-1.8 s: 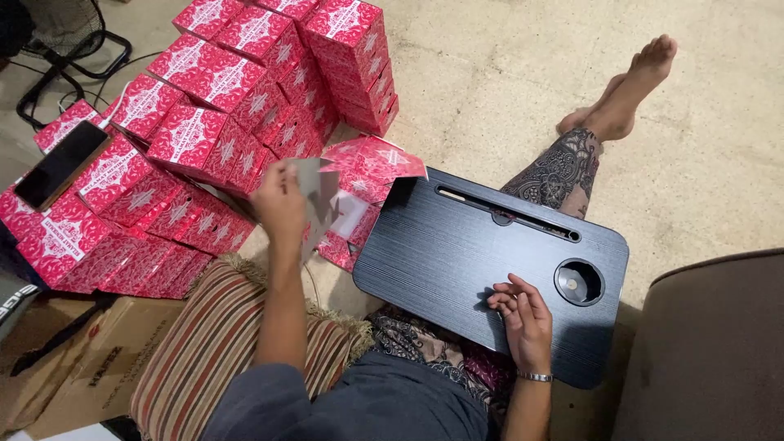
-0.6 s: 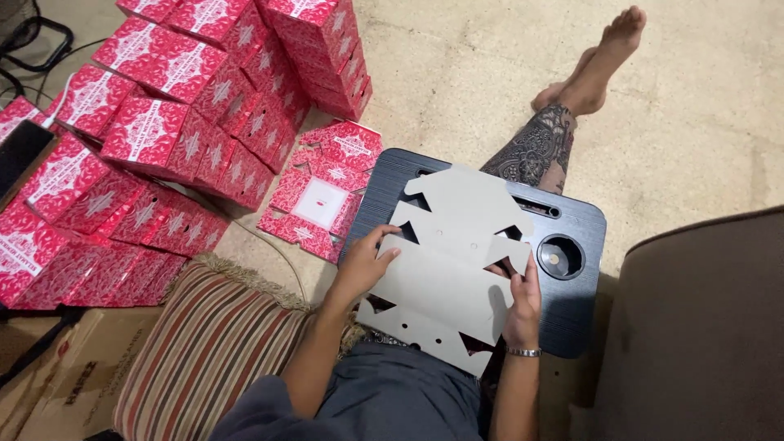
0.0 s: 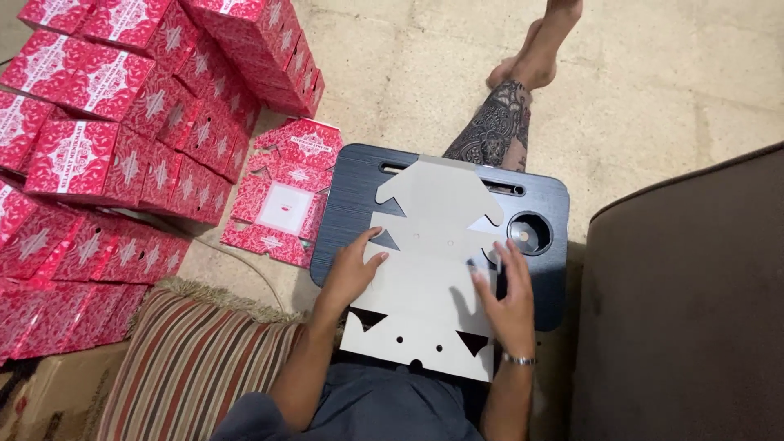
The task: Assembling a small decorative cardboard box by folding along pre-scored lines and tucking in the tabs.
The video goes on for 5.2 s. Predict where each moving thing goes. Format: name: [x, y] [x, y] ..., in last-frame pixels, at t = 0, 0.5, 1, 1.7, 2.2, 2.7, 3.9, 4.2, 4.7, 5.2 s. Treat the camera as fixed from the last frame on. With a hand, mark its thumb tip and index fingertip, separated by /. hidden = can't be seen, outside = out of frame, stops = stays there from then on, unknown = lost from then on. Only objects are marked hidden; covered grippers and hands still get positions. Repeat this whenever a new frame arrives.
pink patterned cardboard box blank: [428, 266] [433, 248] [439, 241] [447, 238] [449, 258] [439, 260] [436, 266] [438, 268] [438, 267] [446, 268]
left hand: [385, 251]/[382, 227] [392, 225]/[387, 198] [455, 164]/[447, 137] [455, 160]/[450, 162] [438, 219]/[438, 206] [421, 246]/[417, 211] [432, 232]/[427, 202] [434, 231]/[429, 201] [436, 230]/[430, 200] [427, 232]/[428, 203]
right hand: [474, 273]/[495, 240] [406, 287]/[424, 259] [409, 286]/[427, 251] [420, 279]/[437, 244] [427, 285]/[440, 256] [464, 261]/[469, 268] [446, 227]/[445, 210] [474, 233]/[474, 215] [476, 230]/[483, 212] [427, 221]/[426, 195]

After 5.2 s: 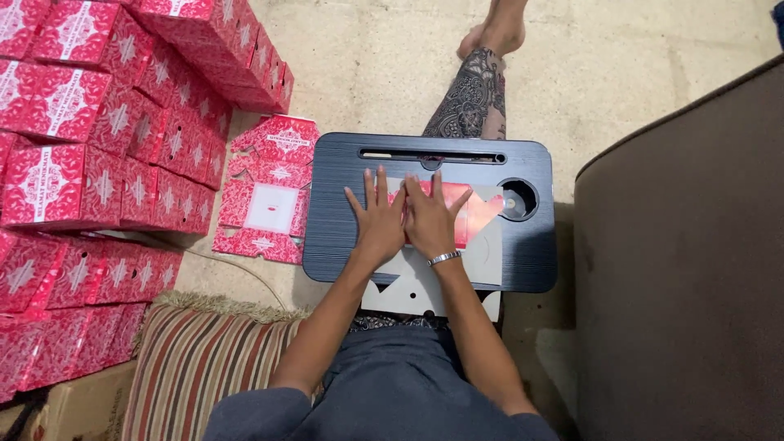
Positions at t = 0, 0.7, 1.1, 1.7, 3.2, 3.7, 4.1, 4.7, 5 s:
pink patterned cardboard box blank: [434, 245] [433, 247] [435, 246] [438, 243] [437, 226] [434, 230] stops
left hand: [411, 212]/[408, 184] [418, 211]/[409, 182] [431, 247]/[413, 179] [408, 205]/[422, 197] [394, 247]/[410, 241] [377, 256]/[408, 242] [401, 209]/[406, 185] [408, 215]/[409, 183] [406, 217]/[407, 185]
right hand: [409, 201]/[404, 175] [452, 216]/[471, 181] [407, 285]/[408, 266] [409, 277]/[406, 265] [400, 314]/[390, 280] [401, 227]/[406, 191] [400, 224]/[403, 193] [412, 208]/[416, 173] [412, 208]/[420, 176]

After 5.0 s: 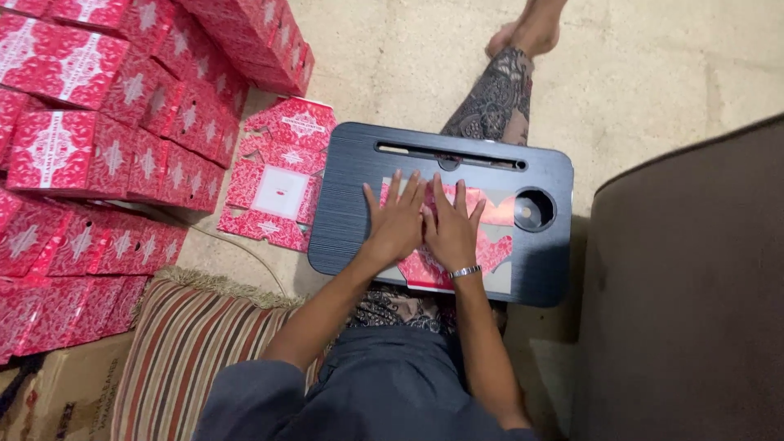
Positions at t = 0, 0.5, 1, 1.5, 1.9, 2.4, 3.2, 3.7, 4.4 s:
pink patterned cardboard box blank: [445, 235] [445, 235] [443, 236] [447, 231] [447, 231] [445, 232] [453, 206] [453, 190] [437, 199]
left hand: [418, 216]/[423, 183] [428, 216]/[422, 182] [420, 216]/[422, 185] [400, 207]/[408, 184] [404, 210]/[408, 195] [402, 208]/[406, 187] [399, 145]/[405, 133] [426, 208]/[441, 193] [428, 303]/[443, 248]
right hand: [426, 207]/[438, 175] [441, 206]/[456, 176] [462, 213]/[478, 185] [465, 217]/[475, 192] [423, 209]/[438, 179] [488, 217]/[502, 191] [526, 183]/[522, 190] [437, 279]/[449, 231] [440, 301]/[443, 260]

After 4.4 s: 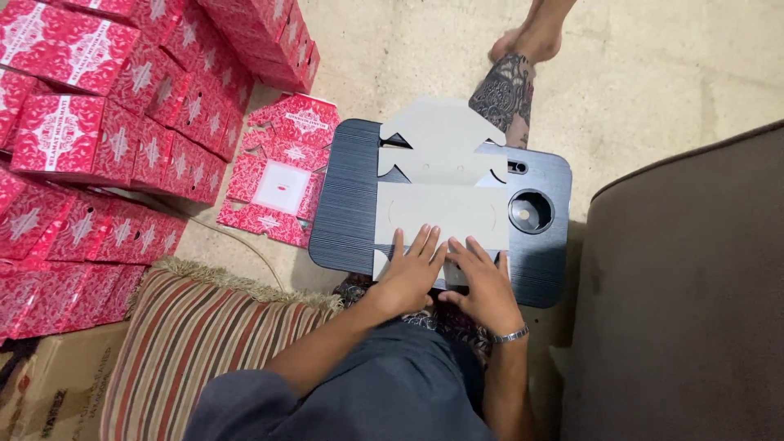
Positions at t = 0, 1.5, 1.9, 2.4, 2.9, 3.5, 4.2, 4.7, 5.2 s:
pink patterned cardboard box blank: [441, 198] [454, 182] [454, 181] [456, 184] [455, 184] [457, 184] [453, 188] [451, 184] [450, 178]
left hand: [428, 301]/[445, 247] [440, 244]/[448, 213] [434, 242]/[447, 210] [397, 247]/[417, 203] [422, 236]/[428, 214] [415, 234]/[427, 213] [426, 241]/[414, 229] [406, 243]/[414, 254] [416, 236]/[420, 234]
right hand: [441, 299]/[445, 259] [448, 238]/[450, 226] [446, 247]/[446, 245] [485, 251]/[488, 251] [451, 246]/[449, 247] [459, 251]/[461, 251] [472, 254]/[478, 265] [488, 245]/[494, 263] [470, 250]/[473, 235]

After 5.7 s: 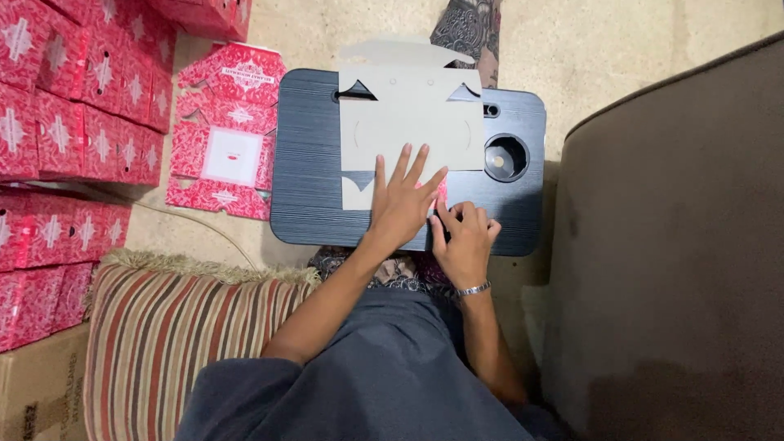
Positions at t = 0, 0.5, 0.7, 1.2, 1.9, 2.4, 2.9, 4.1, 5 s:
pink patterned cardboard box blank: [412, 132] [410, 131] [409, 131] [407, 132] [409, 150] [398, 154] stops
left hand: [437, 193]/[446, 172] [437, 191]/[434, 159] [438, 191]/[433, 158] [434, 191]/[431, 156] [432, 227]/[428, 193] [420, 238]/[424, 185] [415, 232]/[441, 167] [420, 232]/[434, 160] [423, 234]/[433, 161]
right hand: [432, 217]/[434, 208] [440, 222]/[440, 207] [440, 212]/[440, 197] [439, 192]/[440, 179] [460, 206]/[486, 191] [426, 218]/[439, 190] [425, 222]/[429, 201] [424, 226]/[439, 201] [434, 193]/[440, 170]

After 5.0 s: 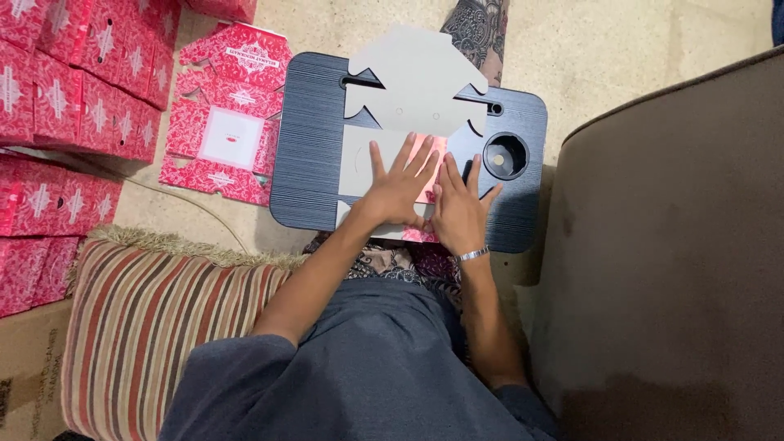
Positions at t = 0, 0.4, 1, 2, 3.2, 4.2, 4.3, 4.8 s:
pink patterned cardboard box blank: [401, 141] [400, 139] [402, 139] [404, 145] [401, 172] stops
left hand: [422, 225]/[437, 153] [429, 228]/[437, 153] [432, 227]/[437, 152] [434, 222]/[437, 168] [413, 206]/[426, 177] [417, 206]/[436, 136] [415, 206]/[441, 145] [436, 203]/[438, 151]
right hand: [436, 186]/[442, 163] [438, 164]/[445, 142] [439, 175]/[445, 150] [424, 245]/[432, 225] [423, 187]/[446, 152] [415, 194]/[442, 153] [415, 192]/[438, 157] [443, 182]/[448, 172]

